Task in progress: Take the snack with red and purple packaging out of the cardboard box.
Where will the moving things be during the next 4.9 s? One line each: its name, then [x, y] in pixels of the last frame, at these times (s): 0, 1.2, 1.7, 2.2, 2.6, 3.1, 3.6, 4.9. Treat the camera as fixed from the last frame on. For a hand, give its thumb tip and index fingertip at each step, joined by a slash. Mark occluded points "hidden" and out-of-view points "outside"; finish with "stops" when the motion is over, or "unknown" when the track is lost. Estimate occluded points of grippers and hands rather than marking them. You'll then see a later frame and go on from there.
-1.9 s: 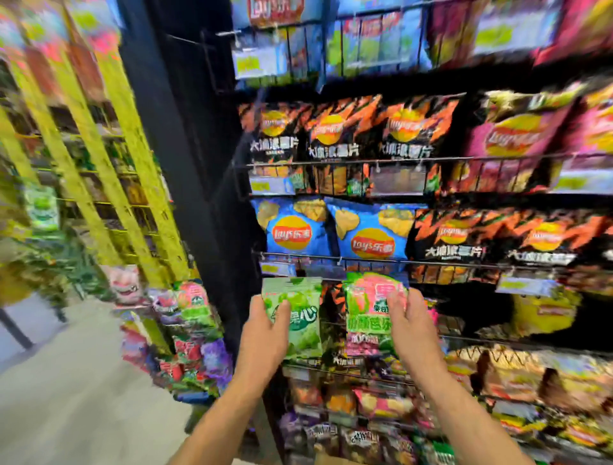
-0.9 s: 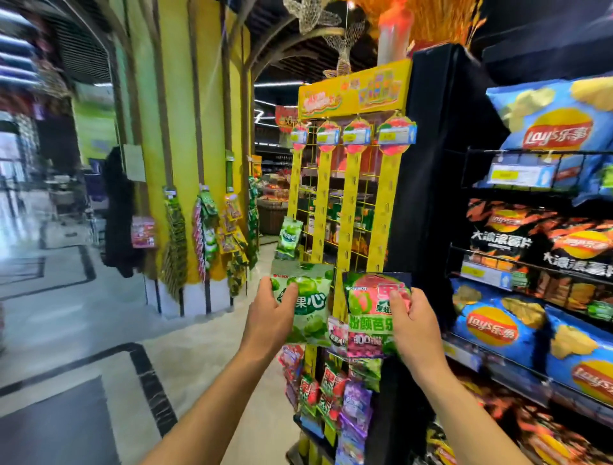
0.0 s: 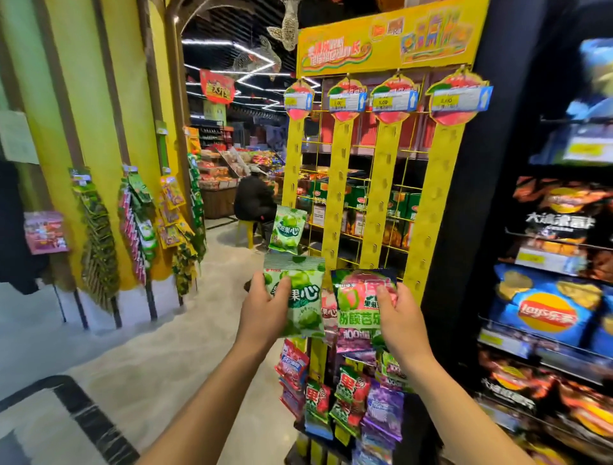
green apple gummy packet: [295, 295] [354, 284] [350, 284] [353, 285] [340, 267] [281, 227] [280, 209] [286, 211]
pink and green guava gummy packet: [364, 310] [405, 328] stops
left hand: [286, 275]/[285, 279] [352, 268]/[347, 275] [349, 268]/[342, 275] [352, 270]/[345, 277] [338, 249]/[331, 257] [275, 214]/[275, 215] [275, 195]/[276, 200] [281, 193]/[281, 201]
right hand: [379, 284]/[378, 300] [422, 312]/[421, 325] [419, 319]/[418, 331] [417, 320]/[424, 326] [383, 238]/[390, 234] [296, 169]/[303, 167] [294, 159]/[294, 168] [292, 160]/[293, 166]

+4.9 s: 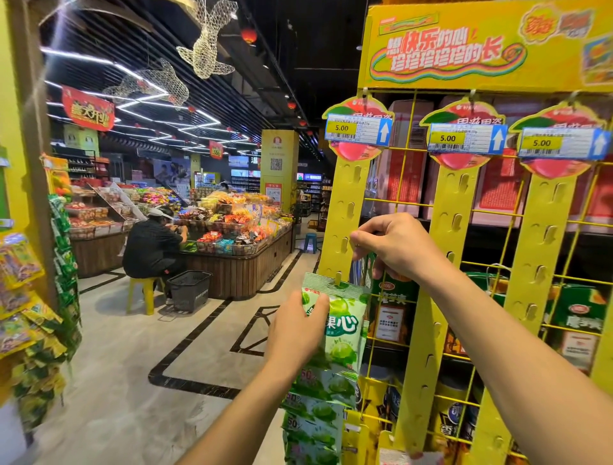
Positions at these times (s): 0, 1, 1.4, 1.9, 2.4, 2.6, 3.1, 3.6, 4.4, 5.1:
left hand: [325, 291]/[321, 304] [404, 343]/[369, 321] outside outside outside outside outside outside outside outside
right hand: [352, 232]/[353, 242] [439, 334]/[452, 300] outside outside outside outside outside outside outside outside

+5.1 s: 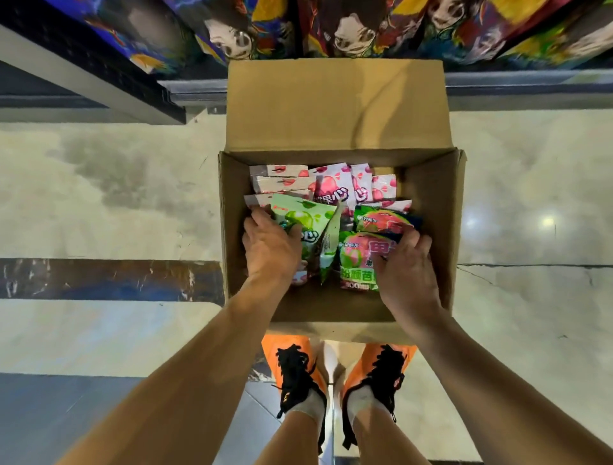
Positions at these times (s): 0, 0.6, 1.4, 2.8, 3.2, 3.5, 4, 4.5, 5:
green apple gummy packet: [301, 222] [279, 216] hidden hidden hidden hidden hidden hidden hidden
pink and green guava gummy packet: [366, 260] [382, 262] hidden hidden hidden hidden hidden hidden hidden
left hand: [297, 225]/[258, 208] [277, 213]/[252, 207] unknown
right hand: [377, 249]/[404, 228] [401, 253]/[412, 245] unknown

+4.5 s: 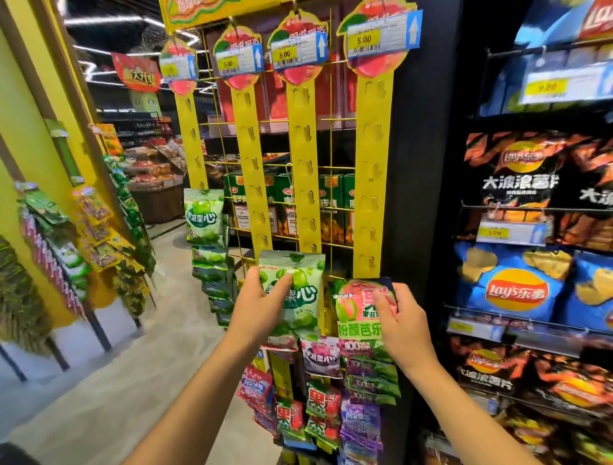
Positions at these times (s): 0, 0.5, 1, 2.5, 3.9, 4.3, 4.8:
green apple gummy packet: [292, 293] [292, 282] [289, 284] [188, 224] [206, 181] [206, 193] [206, 197]
left hand: [294, 266]/[282, 274] [291, 257]/[281, 265] [285, 263]/[277, 273] [173, 206]/[171, 208] [188, 161]/[184, 166] [191, 175]/[186, 179] [191, 187]/[182, 183]
right hand: [376, 292]/[373, 301] [383, 290]/[384, 307] [382, 301]/[381, 310] [182, 135]/[194, 129] [192, 110]/[194, 115] stops

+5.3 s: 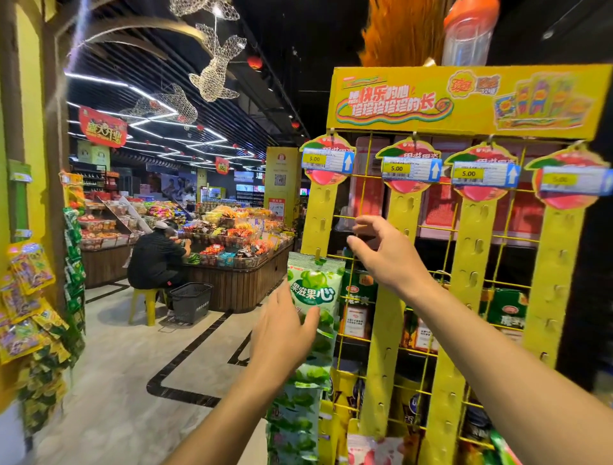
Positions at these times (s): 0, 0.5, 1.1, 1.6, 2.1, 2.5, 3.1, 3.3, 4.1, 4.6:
left hand: [319, 305]/[292, 281] [499, 388]/[452, 343] outside outside outside outside outside outside outside outside
right hand: [351, 242]/[356, 223] [559, 393]/[560, 359] outside outside outside outside outside outside outside outside

